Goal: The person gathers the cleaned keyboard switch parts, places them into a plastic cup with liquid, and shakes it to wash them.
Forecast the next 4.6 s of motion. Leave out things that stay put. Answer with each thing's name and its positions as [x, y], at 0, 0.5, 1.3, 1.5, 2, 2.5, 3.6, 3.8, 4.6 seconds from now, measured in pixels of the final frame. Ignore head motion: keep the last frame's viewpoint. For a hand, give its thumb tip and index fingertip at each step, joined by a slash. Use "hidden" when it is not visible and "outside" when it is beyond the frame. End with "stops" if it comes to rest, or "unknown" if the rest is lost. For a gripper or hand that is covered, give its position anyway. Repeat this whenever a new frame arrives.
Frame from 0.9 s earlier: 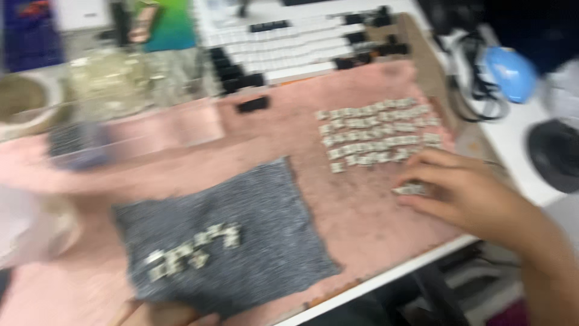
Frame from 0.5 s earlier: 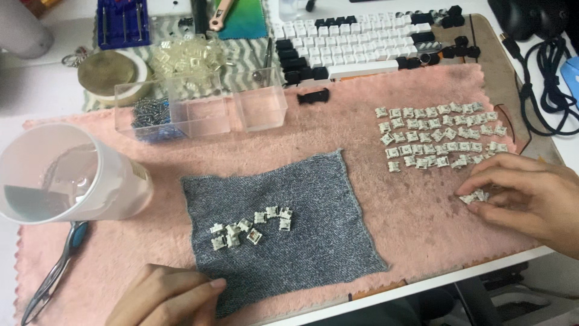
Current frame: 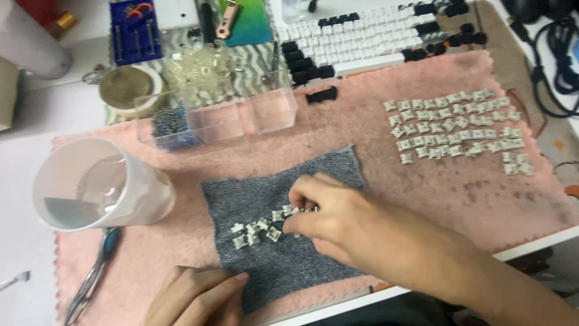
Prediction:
pile of white switch housings: [261, 228] [290, 223] [314, 213] [323, 215] [321, 212] [302, 221] [304, 224] [272, 234] [272, 234]
small bunch of white switch housings: [306, 209] [328, 212] hidden hidden hidden hidden hidden hidden hidden
small bunch of white switch housings: [518, 165] [518, 165] [529, 163] [522, 161] [508, 167] [485, 180] [343, 212] stops
left hand: [240, 277]/[248, 280] [289, 268]/[280, 227] [326, 218]/[331, 205] [336, 225]/[340, 204] [342, 234]/[338, 207] [316, 240]/[313, 214] [325, 241]/[326, 206] [304, 267]/[298, 207] [220, 302]/[228, 296]
right hand: [321, 244]/[290, 236] [341, 229]/[306, 199] [493, 179]/[515, 161] [493, 177]/[505, 162] [493, 182]/[492, 172] [470, 197]/[472, 189] [347, 233]/[328, 206] [352, 234]/[335, 201] [380, 226]/[359, 213]

